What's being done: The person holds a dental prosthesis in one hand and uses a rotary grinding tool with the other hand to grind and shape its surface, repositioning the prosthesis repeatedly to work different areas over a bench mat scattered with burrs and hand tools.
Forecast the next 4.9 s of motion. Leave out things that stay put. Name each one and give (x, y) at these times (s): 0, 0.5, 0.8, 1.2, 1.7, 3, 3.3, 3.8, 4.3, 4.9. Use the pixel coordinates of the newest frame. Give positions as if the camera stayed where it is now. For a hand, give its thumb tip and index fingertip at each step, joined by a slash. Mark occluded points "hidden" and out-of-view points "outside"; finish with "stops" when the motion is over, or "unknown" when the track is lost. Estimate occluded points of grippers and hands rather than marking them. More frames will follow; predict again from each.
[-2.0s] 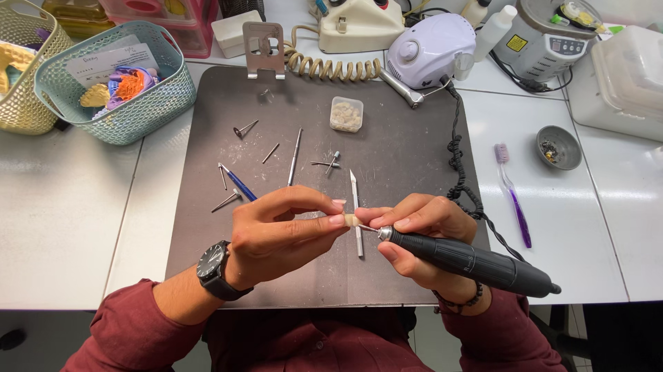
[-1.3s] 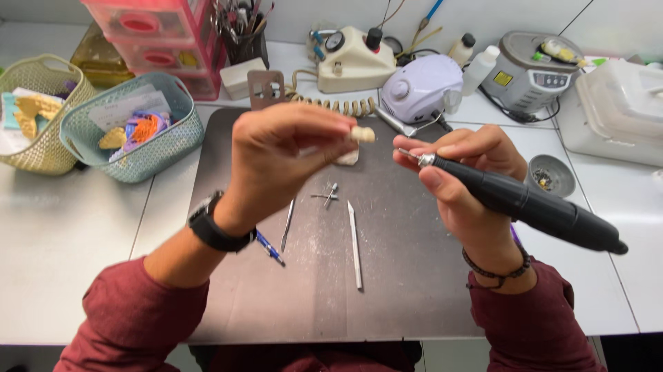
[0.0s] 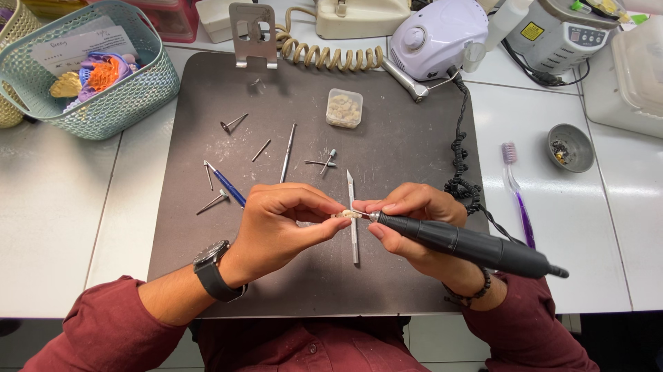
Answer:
left hand: (341, 221)/(339, 211) (343, 219)/(338, 213) (343, 220)/(338, 215) (344, 221)/(337, 215) (343, 222)/(336, 216) (343, 222)/(332, 216) (343, 221)/(333, 216) (344, 222)/(331, 219) stops

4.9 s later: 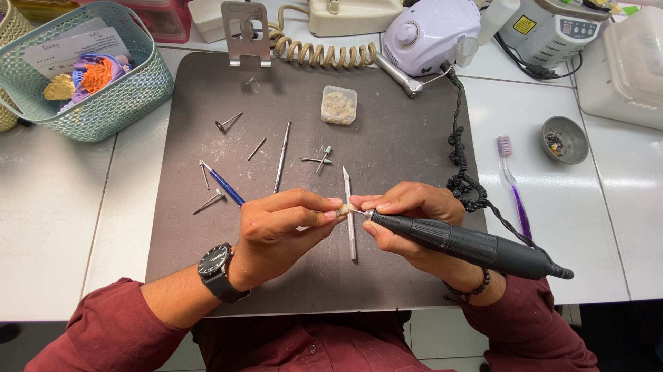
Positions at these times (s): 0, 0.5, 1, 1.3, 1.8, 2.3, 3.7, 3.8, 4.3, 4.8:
left hand: (339, 222)/(328, 220) (339, 222)/(328, 220) (339, 222)/(328, 220) (340, 221)/(327, 218) (341, 222)/(330, 219) (339, 222)/(327, 220) (339, 223)/(329, 219) (340, 222)/(329, 218) (333, 215)/(324, 212) (345, 218)/(350, 197)
right hand: (370, 227)/(381, 214) (371, 226)/(382, 214) (371, 226)/(381, 214) (371, 227)/(380, 214) (372, 229)/(383, 215) (372, 228)/(381, 215) (366, 234)/(380, 218) (367, 230)/(380, 216) (380, 224)/(393, 209) (379, 215)/(392, 201)

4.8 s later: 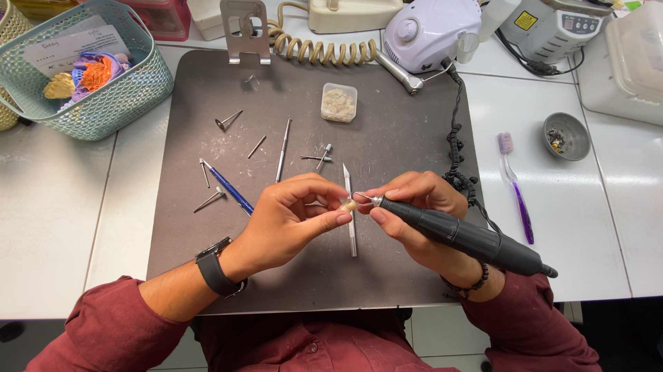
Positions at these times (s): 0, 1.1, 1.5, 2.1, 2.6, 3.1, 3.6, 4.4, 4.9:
ivory dental bridge prosthesis: (347, 207) (337, 216) (337, 216) (337, 216) (338, 214) (337, 214) (337, 214) (338, 212) (344, 200)
black rotary grinding handpiece: (459, 237) (448, 254) (449, 255) (452, 244) (456, 247) (448, 258) (453, 247) (451, 250) (461, 241)
left hand: (346, 216)/(350, 195) (344, 223)/(329, 212) (344, 224)/(329, 212) (343, 223)/(332, 211) (341, 219)/(334, 211) (339, 219)/(333, 209) (340, 218)/(331, 210) (343, 220)/(329, 210) (341, 217)/(346, 190)
right hand: (379, 213)/(392, 199) (362, 232)/(371, 217) (360, 236)/(369, 218) (365, 232)/(372, 216) (365, 233)/(375, 217) (357, 233)/(368, 217) (363, 238)/(371, 221) (365, 235)/(374, 217) (375, 217)/(389, 202)

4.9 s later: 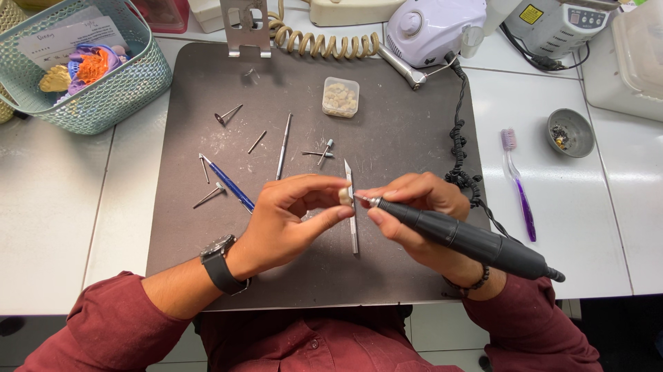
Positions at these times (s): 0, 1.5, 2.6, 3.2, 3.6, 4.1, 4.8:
black rotary grinding handpiece: (462, 238) (451, 257) (446, 253) (446, 254) (447, 253) stops
right hand: (376, 214)/(390, 198) (368, 223)/(382, 207) (360, 224)/(372, 209) (359, 226)/(371, 208) (360, 227)/(370, 208) (362, 222)/(374, 207) (363, 225)/(375, 206)

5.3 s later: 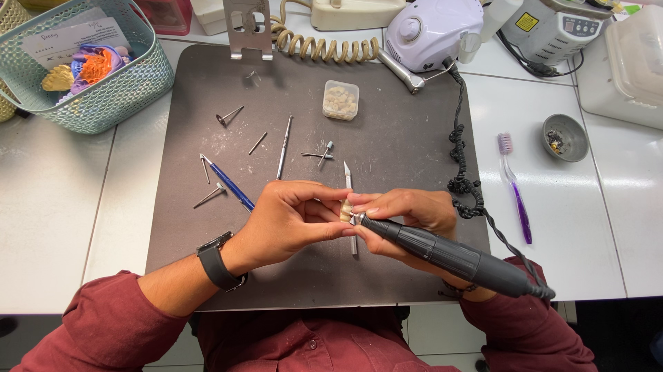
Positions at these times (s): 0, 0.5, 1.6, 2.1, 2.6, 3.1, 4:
ivory dental bridge prosthesis: (346, 211) (346, 211) (346, 210) (345, 210) (345, 211) (346, 204) (351, 192)
black rotary grinding handpiece: (446, 255) (444, 260) (443, 256) (442, 259) (443, 257) (443, 261) (459, 243)
left hand: (343, 227)/(352, 196) (346, 229)/(350, 199) (343, 228)/(350, 197) (341, 227)/(349, 197) (342, 229)/(350, 199) (340, 221)/(350, 192) (336, 196)/(351, 187)
right hand: (359, 231)/(369, 213) (357, 228)/(369, 212) (359, 231)/(369, 212) (356, 228)/(368, 210) (360, 232)/(370, 214) (358, 226)/(372, 206) (379, 208)/(394, 196)

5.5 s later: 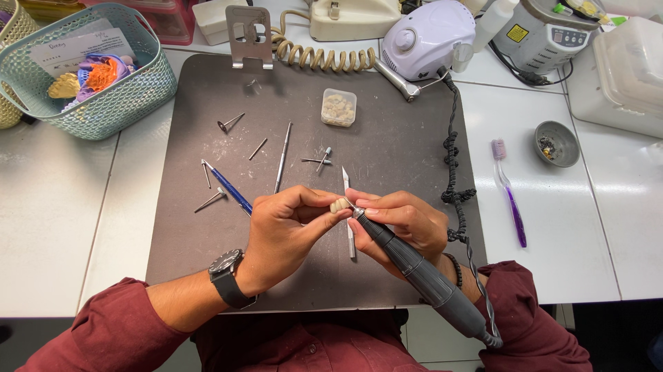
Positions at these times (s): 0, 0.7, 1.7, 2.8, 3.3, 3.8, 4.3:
black rotary grinding handpiece: (420, 274) (422, 273) (419, 275) (430, 271) (430, 273) (429, 275) (450, 258)
right hand: (350, 223)/(367, 207) (350, 220)/(366, 209) (347, 226)/(363, 211) (354, 226)/(369, 213) (351, 234)/(365, 216) (348, 232)/(364, 215) (373, 229)/(386, 209)

